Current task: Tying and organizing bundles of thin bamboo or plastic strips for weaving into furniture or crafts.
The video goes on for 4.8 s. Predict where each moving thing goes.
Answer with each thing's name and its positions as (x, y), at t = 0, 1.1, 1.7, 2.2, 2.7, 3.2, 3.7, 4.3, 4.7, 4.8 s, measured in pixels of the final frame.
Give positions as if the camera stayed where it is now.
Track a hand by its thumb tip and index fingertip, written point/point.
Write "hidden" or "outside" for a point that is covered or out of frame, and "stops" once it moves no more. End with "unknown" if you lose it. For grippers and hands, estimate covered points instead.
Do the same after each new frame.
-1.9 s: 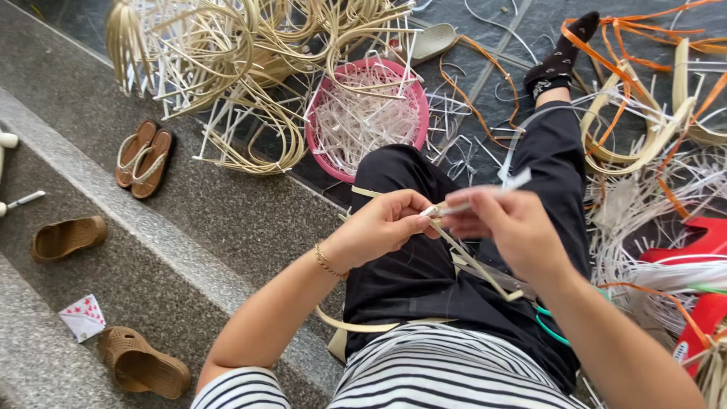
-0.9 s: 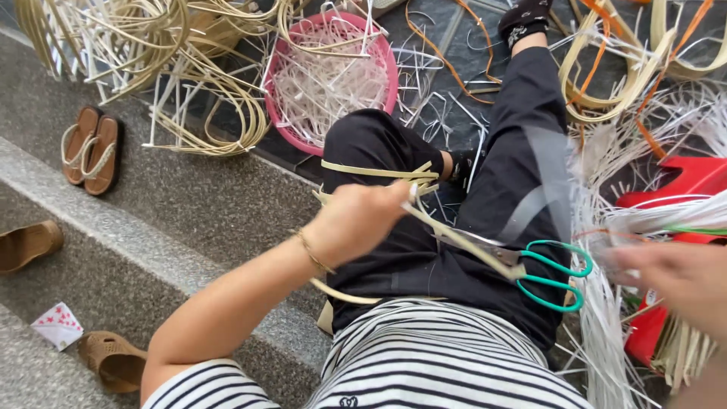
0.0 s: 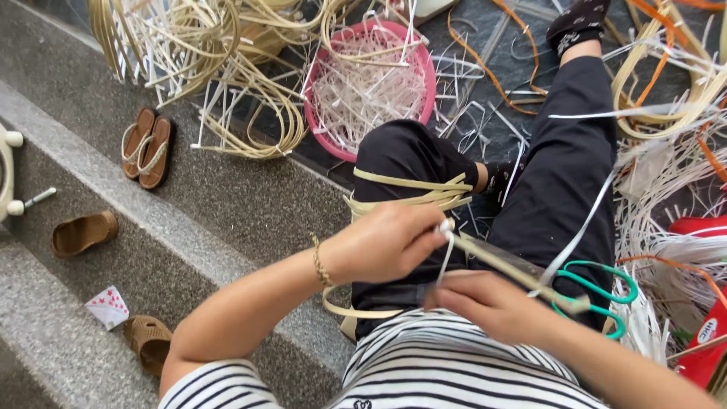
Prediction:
beige curved strip frame with crossbar: (483, 254) (478, 266) (470, 260) (476, 265) (483, 286) (477, 303) (479, 264) (469, 237) (382, 156) (409, 186)
white plastic binding strip: (574, 241) (609, 233) (601, 309) (597, 308) (563, 327) (549, 242) (580, 269) (549, 238) (546, 192) (505, 236)
left hand: (442, 235)/(433, 228) (440, 254)/(429, 245) (441, 244)/(432, 240) (448, 256)/(440, 248) (443, 268)/(443, 262) (440, 278)/(446, 271) (454, 248)/(447, 243) (429, 240)/(431, 236) (375, 169)/(364, 170) (392, 192)/(380, 190)
right hand: (443, 298)/(432, 306) (462, 244)/(463, 238) (437, 276)/(428, 276) (440, 281)/(424, 283) (446, 261)/(441, 262) (631, 154)/(573, 150) (445, 301)/(433, 316) (461, 299)/(449, 287) unknown

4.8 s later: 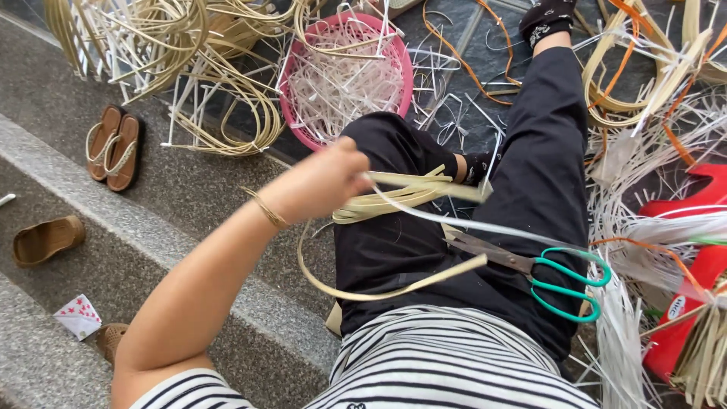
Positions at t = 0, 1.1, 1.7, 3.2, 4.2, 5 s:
beige curved strip frame with crossbar: (392, 180) (461, 259) (452, 288) (460, 275) (467, 273) (472, 267)
white plastic binding strip: (488, 227) (456, 240) (435, 267) (466, 241) (449, 264) (460, 268)
left hand: (375, 187)/(362, 184) (425, 257)/(427, 248) (435, 289)/(428, 270) (439, 266)/(427, 261) (443, 266)/(435, 259) (447, 262)/(446, 253)
right hand: (689, 269)/(674, 250) (470, 240)/(467, 255) (446, 242)/(434, 245) (493, 229)/(490, 238) (466, 252)/(460, 252) (462, 290)/(446, 282)

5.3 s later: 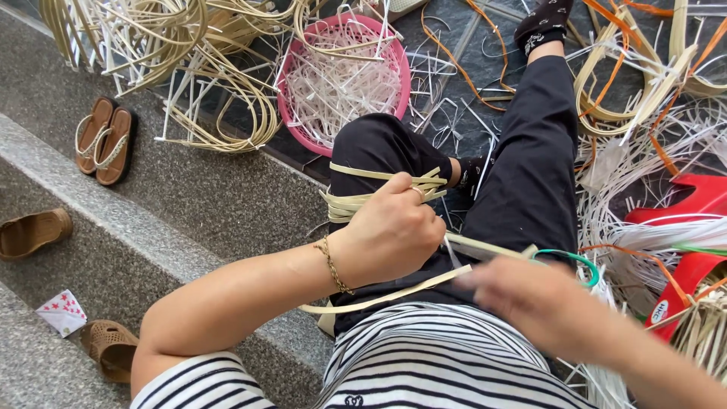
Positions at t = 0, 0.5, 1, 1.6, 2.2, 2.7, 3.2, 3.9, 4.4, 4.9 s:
beige curved strip frame with crossbar: (460, 241) (465, 251) (462, 266) (458, 261) (463, 254) (456, 271) (456, 263) (455, 265) (453, 263) (459, 244)
white plastic binding strip: (452, 254) (447, 264) (449, 261) (471, 230) (446, 264) (445, 265) (465, 226) (444, 260) (457, 231) (453, 257)
left hand: (433, 241)/(419, 239) (438, 250)/(422, 249) (439, 256)/(426, 255) (438, 255)/(424, 251) (438, 251)/(429, 248) (443, 266)/(432, 260) (441, 264)/(430, 258) (441, 262)/(430, 257) (438, 265)/(427, 260) (440, 251)/(434, 249)
right hand: (474, 284)/(463, 278) (458, 293)/(441, 287) (456, 274)/(450, 270) (486, 233)/(481, 240) (455, 292)/(441, 288) (455, 258)/(449, 264) (480, 234)/(472, 240) (456, 261)/(450, 267) (468, 235)/(468, 251) (476, 285)/(463, 284)

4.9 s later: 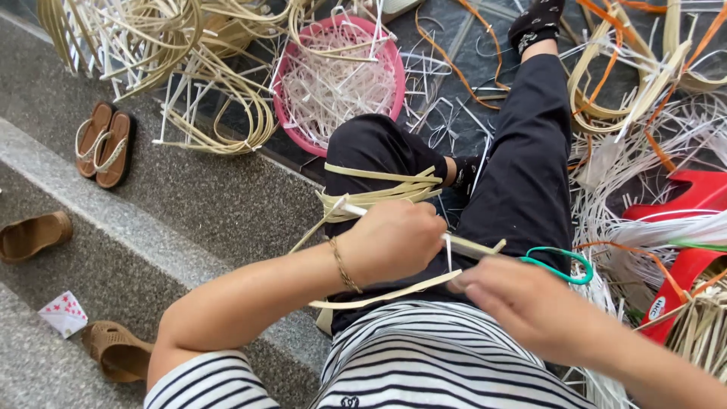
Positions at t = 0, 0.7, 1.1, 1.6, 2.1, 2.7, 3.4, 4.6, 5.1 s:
beige curved strip frame with crossbar: (454, 241) (450, 259) (450, 263) (452, 242) (454, 257) (350, 210) (354, 211) (315, 232) (351, 297)
white plastic binding strip: (449, 254) (462, 228) (458, 230) (446, 252) (447, 273) (457, 231) (458, 262) (443, 111) (420, 106)
left hand: (435, 248)/(429, 246) (438, 255)/(425, 253) (436, 260)/(423, 256) (435, 248)/(422, 243) (443, 258)/(429, 253) (439, 260)/(423, 255) (444, 260)/(436, 256) (409, 181)/(412, 173) (420, 217)/(428, 205)
right hand: (472, 282)/(459, 281) (475, 242)/(469, 245) (471, 235)/(471, 240) (468, 291)/(456, 287) (452, 296)/(442, 297) (465, 244)/(464, 246) (457, 267)/(453, 268) (453, 263)/(466, 261) (444, 233)/(429, 214)

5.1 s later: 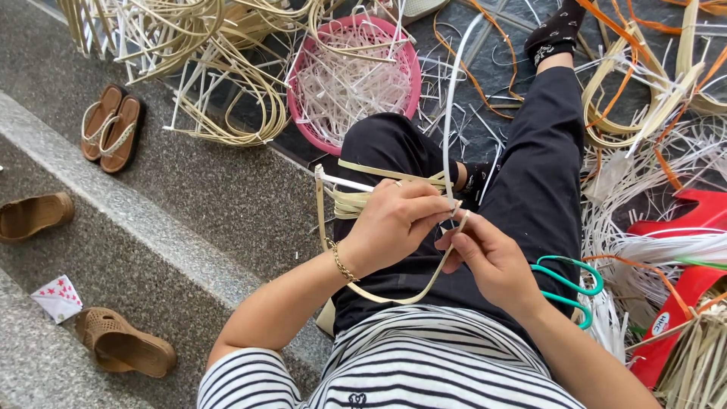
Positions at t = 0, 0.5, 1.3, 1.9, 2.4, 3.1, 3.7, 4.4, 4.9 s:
beige curved strip frame with crossbar: (363, 293) (364, 295) (331, 293) (317, 232) (323, 220) (335, 215) (337, 217) (332, 216) (339, 227)
white plastic binding strip: (450, 108) (434, 145) (435, 194) (459, 166) (438, 268) (537, 180) (452, 213) (459, 284) (467, 202)
left hand: (441, 217)/(449, 207) (442, 230)/(455, 220) (412, 234)/(412, 243) (444, 251)/(442, 242) (437, 236)/(441, 226) (449, 239)/(461, 229) (465, 245)/(455, 240) (458, 240)/(454, 237) (460, 256)/(457, 251)
right hand: (460, 236)/(446, 217) (454, 238)/(440, 232) (420, 255)/(403, 260) (448, 210)/(449, 207) (445, 291)/(428, 267) (496, 225)/(485, 231) (464, 222)/(458, 240) (473, 275)/(458, 257) (485, 213)/(460, 208)

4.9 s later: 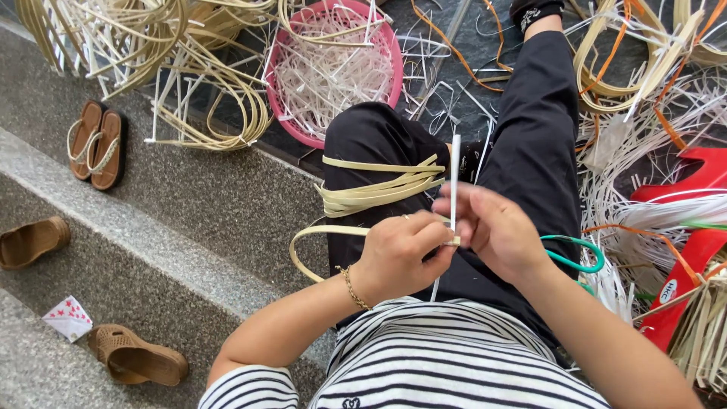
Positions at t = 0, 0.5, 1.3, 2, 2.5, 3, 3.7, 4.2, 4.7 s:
beige curved strip frame with crossbar: (324, 229) (321, 224) (320, 225) (322, 241) (309, 238) (311, 238) (314, 239) (432, 219) (499, 99)
white plastic binding strip: (454, 187) (440, 256) (454, 235) (452, 219) (432, 257) (425, 257) (418, 245) (406, 249) (467, 84)
scissors with teal handles: (553, 256) (553, 256) (553, 256) (553, 256) (553, 256) (553, 256) (553, 256) (539, 255) (519, 252)
left hand: (450, 246)/(446, 241) (446, 237)/(448, 230) (443, 239)/(448, 233) (450, 241)/(438, 233) (428, 242)/(439, 231) (417, 228)/(429, 216) (422, 233)/(435, 222) (396, 202)/(411, 181) (435, 178)/(435, 166)
right hand: (475, 196)/(449, 194) (464, 228)/(451, 213) (470, 238)/(476, 219) (449, 213)/(446, 213) (449, 228)/(431, 207) (434, 237)/(441, 232) (411, 282)/(425, 293) (551, 292)/(554, 244) (499, 277)/(513, 238)

